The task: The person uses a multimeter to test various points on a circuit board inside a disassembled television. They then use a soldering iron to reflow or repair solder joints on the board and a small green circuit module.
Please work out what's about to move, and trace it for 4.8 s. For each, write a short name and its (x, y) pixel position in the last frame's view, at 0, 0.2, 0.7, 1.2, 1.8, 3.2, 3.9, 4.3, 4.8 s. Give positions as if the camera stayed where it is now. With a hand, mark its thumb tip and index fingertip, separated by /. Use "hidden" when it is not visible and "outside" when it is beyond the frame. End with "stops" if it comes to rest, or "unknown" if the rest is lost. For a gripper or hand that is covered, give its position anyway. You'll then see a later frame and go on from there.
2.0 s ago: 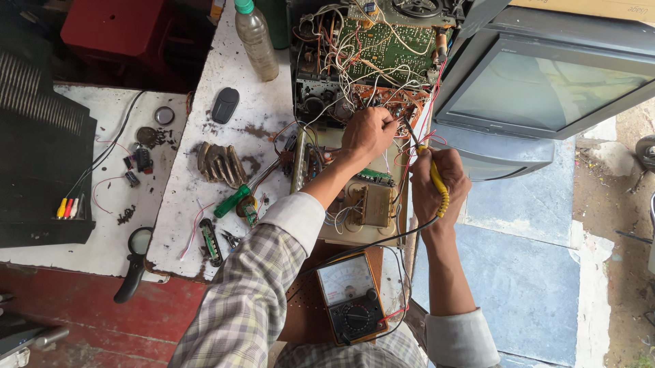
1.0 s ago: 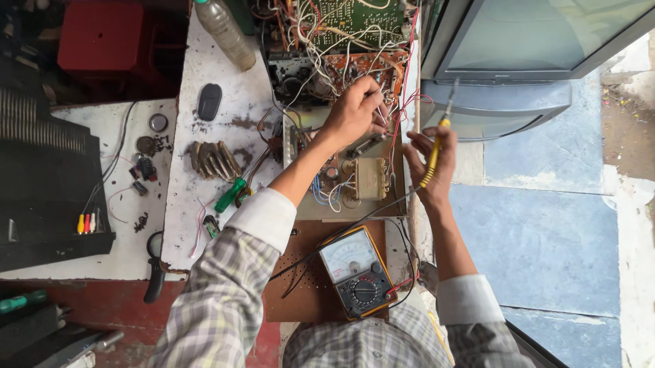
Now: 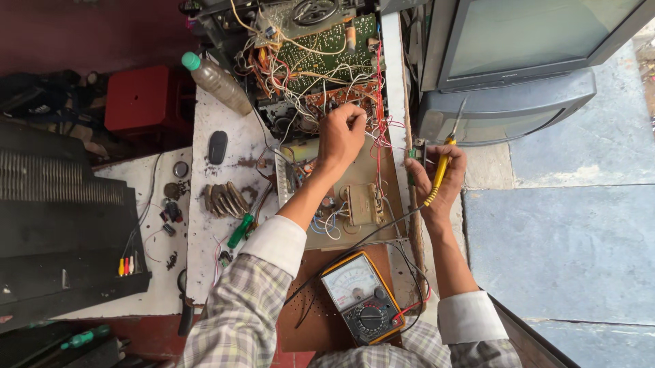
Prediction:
yellow soldering iron: (444, 162) (439, 166) (436, 165) (430, 169) stops
right hand: (409, 162)/(438, 151) (412, 158)/(432, 153) (409, 157)/(430, 153) (401, 162)/(429, 158) (400, 168)/(429, 160) stops

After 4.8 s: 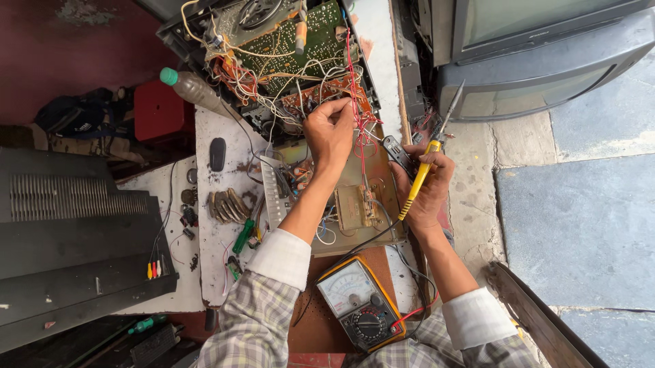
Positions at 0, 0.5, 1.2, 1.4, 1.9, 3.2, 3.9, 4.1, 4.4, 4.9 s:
left hand: (351, 104)/(351, 99) (349, 111)/(350, 107) (346, 127)/(346, 117) (347, 128)/(348, 118) (346, 126)/(344, 117) (346, 126)/(343, 117) (348, 124)/(348, 115) (350, 124)/(349, 115) (349, 125)/(347, 117) (353, 128)/(352, 119)
right hand: (393, 166)/(424, 157) (400, 161)/(425, 155) (414, 156)/(428, 151) (415, 157)/(428, 151) (413, 158)/(430, 154) (410, 161)/(431, 157) (412, 160)/(434, 155) (412, 159)/(434, 155) (418, 157)/(437, 153) (420, 155)/(434, 152)

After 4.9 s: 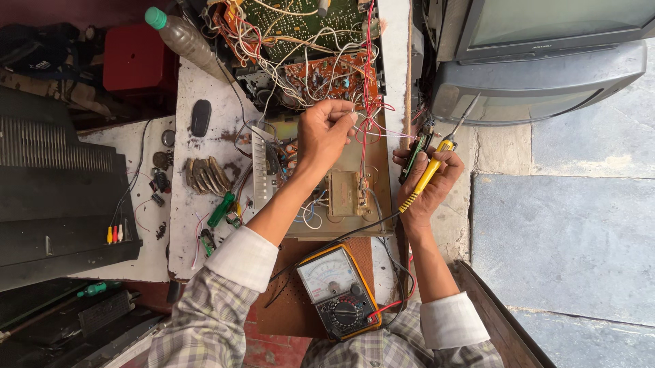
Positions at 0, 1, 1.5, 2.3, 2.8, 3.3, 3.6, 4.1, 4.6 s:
yellow soldering iron: (434, 164) (433, 165) (420, 166) (428, 173) (400, 184) (400, 179) (400, 180) (422, 181) (428, 182)
small green circuit module with wires: (413, 155) (414, 156) (401, 158) (398, 162) stops
left hand: (354, 115)/(353, 106) (351, 113)/(348, 110) (367, 114)/(363, 118) (365, 117)/(360, 121) (366, 117)/(359, 122) unknown
right hand: (420, 154)/(435, 153) (419, 156)/(435, 154) (406, 156)/(424, 154) (413, 162)/(425, 162) (398, 179)/(401, 166) (398, 173)/(401, 160) (397, 173)/(399, 161) (419, 179)/(427, 163) (407, 176)/(420, 167)

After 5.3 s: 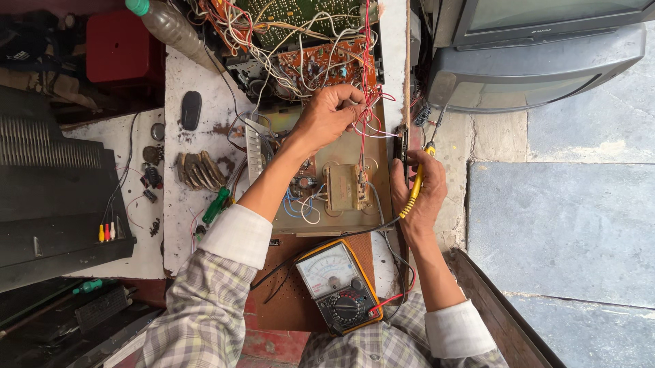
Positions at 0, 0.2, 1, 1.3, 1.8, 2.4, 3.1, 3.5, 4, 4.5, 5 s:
yellow soldering iron: (422, 169) (422, 168) (423, 167) (422, 169) (428, 163) (414, 131) (414, 125) (425, 134) (428, 168) stops
small green circuit module with wires: (403, 149) (403, 148) (403, 151) (405, 152) (406, 148) (403, 137) (397, 132) (402, 141) (402, 148) stops
left hand: (364, 107)/(365, 109) (364, 107)/(365, 110) (362, 111)/(361, 112) (362, 112)/(360, 111) (362, 115)/(365, 109) (361, 119)/(368, 112) (369, 121)/(370, 119) (371, 120)/(365, 125) (369, 118)/(366, 122) (366, 114)/(363, 118) (361, 115)/(360, 116)
right hand: (397, 163)/(411, 155) (397, 163)/(411, 155) (389, 166)/(414, 153) (391, 163)/(414, 154) (413, 153)/(421, 145) (396, 123)/(404, 114) (397, 116)/(408, 111) (410, 124)/(420, 121) (396, 164)/(421, 156) (396, 163)/(417, 157) (404, 164)/(420, 158)

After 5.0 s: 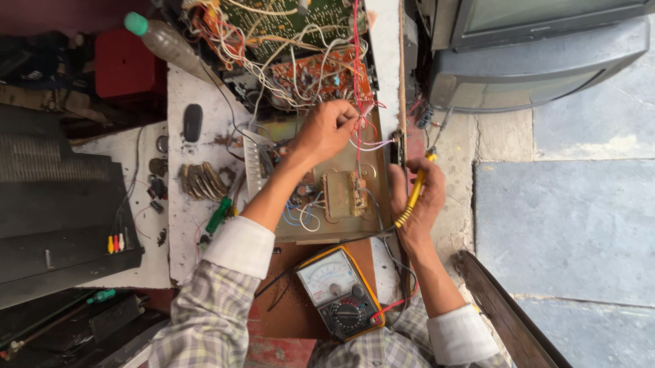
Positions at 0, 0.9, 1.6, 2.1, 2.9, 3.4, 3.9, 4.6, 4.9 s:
yellow soldering iron: (422, 176) (400, 180) (400, 177) (399, 176) (424, 171) (416, 166) (417, 167) (410, 170) (407, 172)
left hand: (355, 120)/(355, 121) (358, 117)/(355, 119) (359, 117)/(356, 119) (359, 117)/(356, 120) (358, 116)/(356, 118) (350, 123)/(355, 113) (350, 119)/(350, 112) (351, 111)/(355, 100) (351, 105)/(352, 102)
right hand: (399, 168)/(414, 161) (398, 178)/(401, 168) (397, 173)/(400, 162) (395, 174)/(400, 161) (407, 165)/(412, 156) (392, 164)/(407, 150) (393, 164)/(407, 151) (391, 164)/(400, 154) (389, 165)/(399, 156)

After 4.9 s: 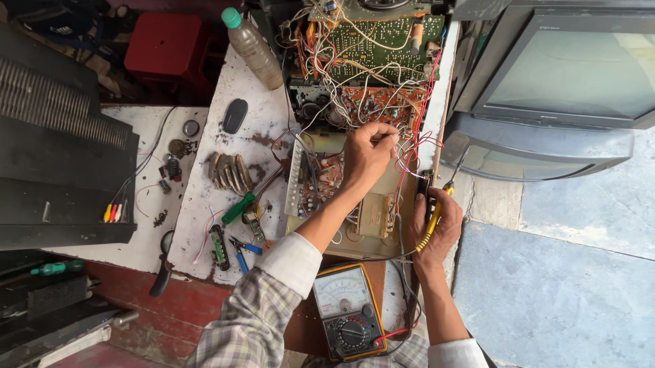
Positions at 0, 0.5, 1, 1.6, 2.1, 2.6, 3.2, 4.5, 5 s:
left hand: (397, 136)/(397, 134) (394, 135)/(393, 135) (405, 125)/(403, 126) (404, 120)/(404, 122) (405, 120)/(405, 115) (407, 120)/(407, 115) (405, 120)/(405, 114) (408, 128)/(404, 120) (408, 142)/(401, 141)
right hand: (421, 197)/(434, 191) (425, 195)/(432, 191) (426, 196)/(433, 192) (426, 194)/(433, 191) (429, 195)/(439, 190) (432, 198)/(442, 192) (436, 202)/(444, 200) (431, 203)/(442, 203) (444, 211)/(455, 198)

